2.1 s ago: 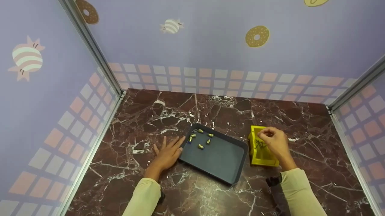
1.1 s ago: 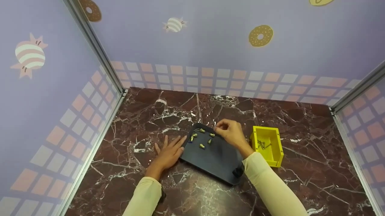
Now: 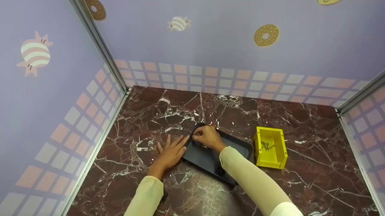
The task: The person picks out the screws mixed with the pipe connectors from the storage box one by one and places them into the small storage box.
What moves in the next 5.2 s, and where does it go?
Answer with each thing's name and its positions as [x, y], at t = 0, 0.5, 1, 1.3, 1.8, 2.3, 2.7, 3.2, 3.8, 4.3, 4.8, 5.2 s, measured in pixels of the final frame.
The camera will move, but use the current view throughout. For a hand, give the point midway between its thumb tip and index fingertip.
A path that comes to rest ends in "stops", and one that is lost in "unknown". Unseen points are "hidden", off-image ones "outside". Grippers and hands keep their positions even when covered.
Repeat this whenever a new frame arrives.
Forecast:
small dark metal screw: hidden hidden hidden hidden hidden [197, 137] [205, 131] [237, 125] [264, 131] [268, 137] stops
right hand: [191, 134] [193, 137] [192, 135] [192, 135] [193, 135] [197, 131] [208, 126] [237, 121] [264, 126] [268, 132] stops

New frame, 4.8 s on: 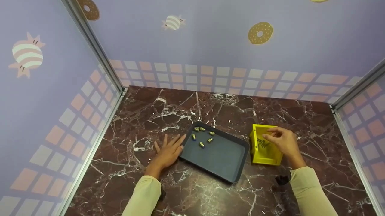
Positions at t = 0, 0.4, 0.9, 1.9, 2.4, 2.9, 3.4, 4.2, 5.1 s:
right hand: [262, 130] [263, 131] [262, 131] [238, 122] [220, 120] [209, 121] [198, 123] [193, 125] [196, 131]

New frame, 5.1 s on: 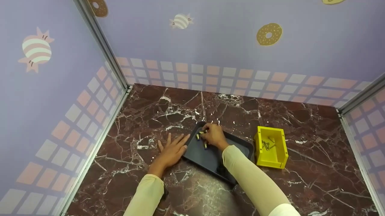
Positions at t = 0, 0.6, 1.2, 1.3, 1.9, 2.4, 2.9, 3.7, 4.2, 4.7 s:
small dark metal screw: hidden hidden [206, 134] [206, 134] [213, 132] [229, 127] [259, 125] [276, 131] stops
right hand: [200, 131] [201, 132] [204, 131] [204, 131] [213, 129] [228, 125] [257, 123] [274, 129] stops

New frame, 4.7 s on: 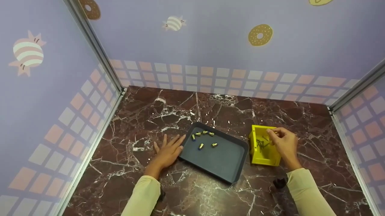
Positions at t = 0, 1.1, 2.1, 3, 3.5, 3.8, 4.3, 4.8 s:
right hand: [266, 129] [233, 124] [206, 124] [198, 129] [198, 130] stops

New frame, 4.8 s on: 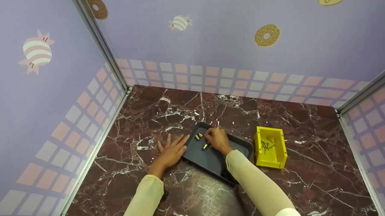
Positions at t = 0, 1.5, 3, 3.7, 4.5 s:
small dark metal screw: [205, 136] [234, 124] [272, 134] [272, 135] hidden
right hand: [203, 133] [232, 123] [269, 132] stops

